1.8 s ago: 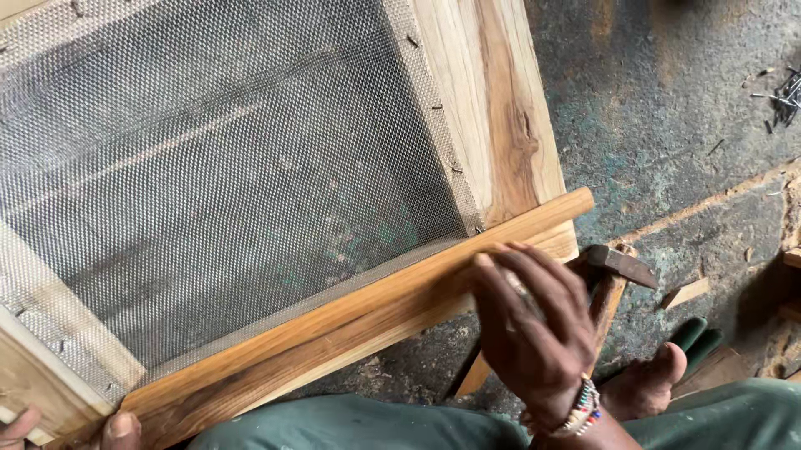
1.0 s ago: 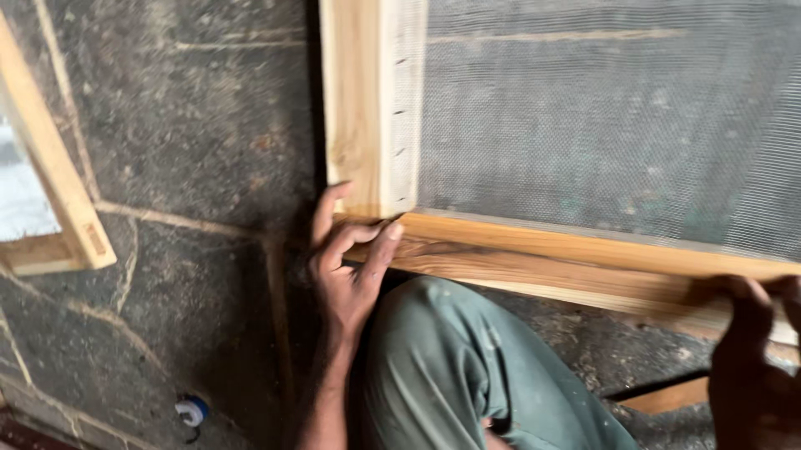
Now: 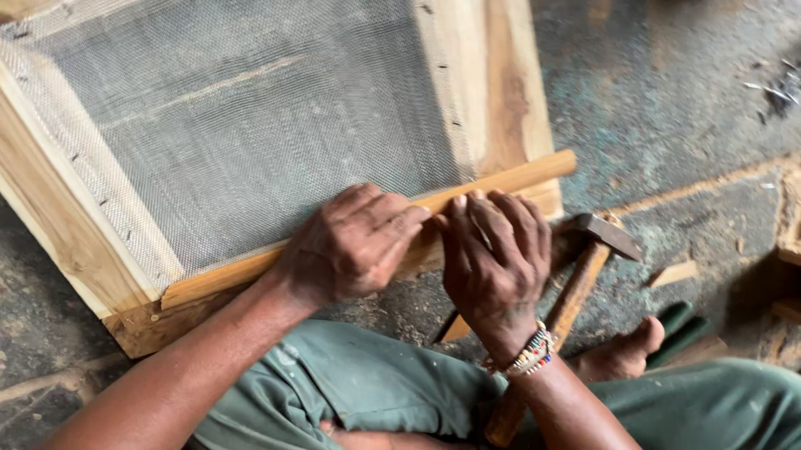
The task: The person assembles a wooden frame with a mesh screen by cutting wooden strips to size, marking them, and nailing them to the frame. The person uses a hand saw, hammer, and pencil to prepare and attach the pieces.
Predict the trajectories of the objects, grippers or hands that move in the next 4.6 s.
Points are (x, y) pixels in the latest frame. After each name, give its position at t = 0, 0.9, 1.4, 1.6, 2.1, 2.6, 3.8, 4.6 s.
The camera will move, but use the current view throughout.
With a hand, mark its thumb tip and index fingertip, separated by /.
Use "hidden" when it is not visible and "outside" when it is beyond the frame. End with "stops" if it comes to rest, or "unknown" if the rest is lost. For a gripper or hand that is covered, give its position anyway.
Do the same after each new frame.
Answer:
half-round wooden strip: (382, 225) (395, 177) (379, 155) (378, 168) (376, 216) (372, 229) (386, 226) (387, 226)
pen with pink cap: hidden hidden hidden hidden outside (579, 151) (592, 180) (589, 181)
left hand: (412, 224)/(418, 207) (363, 198)/(366, 191) (343, 176)/(341, 167) (354, 183)/(354, 175) (403, 211)/(409, 201) (406, 221)/(414, 205) (414, 222)/(417, 212) (414, 224)/(418, 212)
right hand: (442, 219)/(455, 198) (707, 444)/(732, 433) (625, 410)/(643, 404) outside/(731, 446) outside (573, 209)/(577, 155) (512, 183)/(517, 180) (511, 184)/(516, 179)

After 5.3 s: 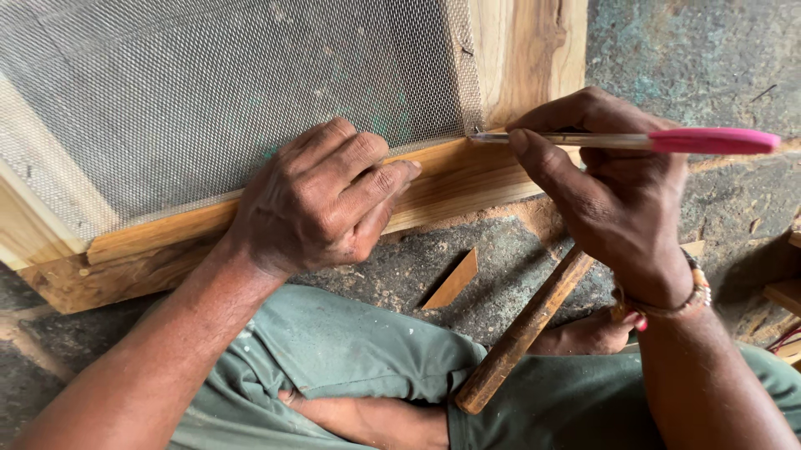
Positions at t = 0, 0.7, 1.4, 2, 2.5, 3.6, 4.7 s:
half-round wooden strip: (369, 176) (350, 218) outside outside outside outside (790, 265)
pen with pink cap: (623, 141) (624, 199) outside outside outside hidden hidden
left hand: (401, 176)/(404, 165) (408, 205)/(422, 187) outside outside outside outside outside
right hand: (525, 135)/(528, 130) (582, 197)/(597, 185) outside/(533, 447) outside/(520, 449) outside/(516, 446) outside outside

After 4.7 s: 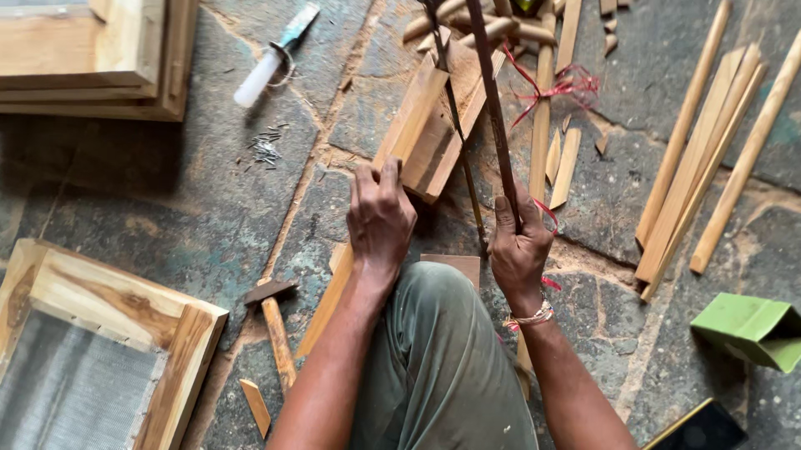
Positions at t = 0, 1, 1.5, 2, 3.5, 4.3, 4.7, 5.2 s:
half-round wooden strip: (372, 206) (407, 144) (402, 157) (400, 162) stops
left hand: (389, 177)/(394, 163) (428, 115)/(420, 92) (430, 110)/(425, 91) (445, 115)/(431, 88) (443, 115)/(435, 88) (428, 116)/(433, 91) (424, 115)/(433, 88) (436, 117)/(434, 90)
right hand: (499, 198)/(508, 168) (498, 205)/(507, 179) (497, 208)/(506, 181) (501, 204)/(509, 173) (498, 184)/(504, 150) (502, 188)/(508, 158) (504, 181)/(507, 150) (500, 176)/(503, 145)

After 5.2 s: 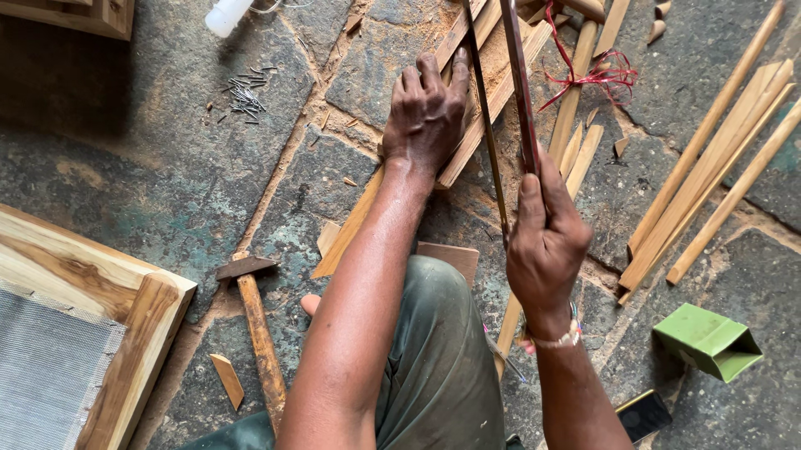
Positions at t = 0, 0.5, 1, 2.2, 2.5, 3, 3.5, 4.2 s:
metal-framed hacksaw: (507, 106) (505, 90) (502, 82) (492, 53) (498, 67) (499, 69) (505, 88) (497, 47)
right hand: (531, 185)/(540, 151) (523, 162)/(533, 126) (524, 136)/(532, 99) (517, 121)/(527, 79) (527, 168)/(535, 128) (537, 174)/(537, 135) (540, 187)/(539, 150) (535, 78)/(532, 49)

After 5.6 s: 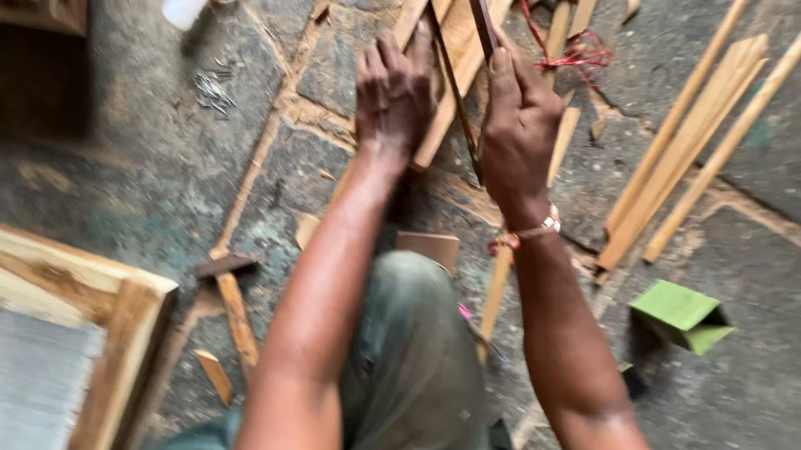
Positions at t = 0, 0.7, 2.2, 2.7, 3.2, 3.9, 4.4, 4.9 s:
half-round wooden strip: (379, 125) (372, 133) outside outside outside outside outside (395, 318)
metal-framed hacksaw: (473, 56) (470, 36) (504, 338) stops
long half-round wooden strip: (673, 119) (673, 119) (673, 119) (673, 119) (667, 126) (642, 144) (621, 146) (640, 147)
left hand: (419, 59)/(413, 18) (429, 67)/(421, 18) outside outside/(338, 440) outside/(296, 435) outside/(294, 438) outside/(295, 435) (271, 223)/(318, 216)
right hand: (507, 99)/(506, 66) (489, 88)/(491, 60) (528, 263)/(528, 258) (530, 215)/(531, 212) (597, 205)/(620, 206) (589, 223)/(586, 225) (564, 219)/(569, 219) (564, 207)/(558, 208)

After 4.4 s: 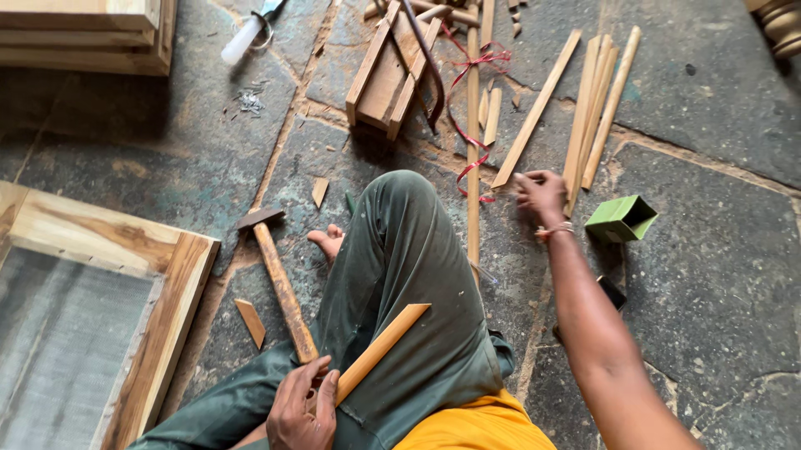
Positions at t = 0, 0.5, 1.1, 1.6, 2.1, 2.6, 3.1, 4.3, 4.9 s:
half-round wooden strip: (350, 378) (400, 298) (372, 321) (310, 399) (311, 391) (320, 379) (164, 280) (363, 284) (361, 285)
long half-round wooden strip: (537, 110) (548, 104) (325, 321) (276, 416) (272, 418) (276, 409) (141, 288) (365, 275) (365, 276)
left hand: (332, 377)/(323, 361) (287, 218)/(324, 214) (307, 245)/(324, 242) (327, 387)/(316, 373) (341, 385)/(334, 350) (344, 378)/(342, 341) (195, 278)/(178, 283) (320, 294)/(267, 261) (317, 297)/(277, 261)
right hand: (515, 173)/(521, 176) (510, 159)/(507, 162) (416, 288)/(396, 277) (416, 328)/(413, 285) (417, 323)/(415, 282) (416, 320)/(415, 283) (294, 382)/(279, 312) (453, 316)/(432, 287) (448, 313)/(426, 287)

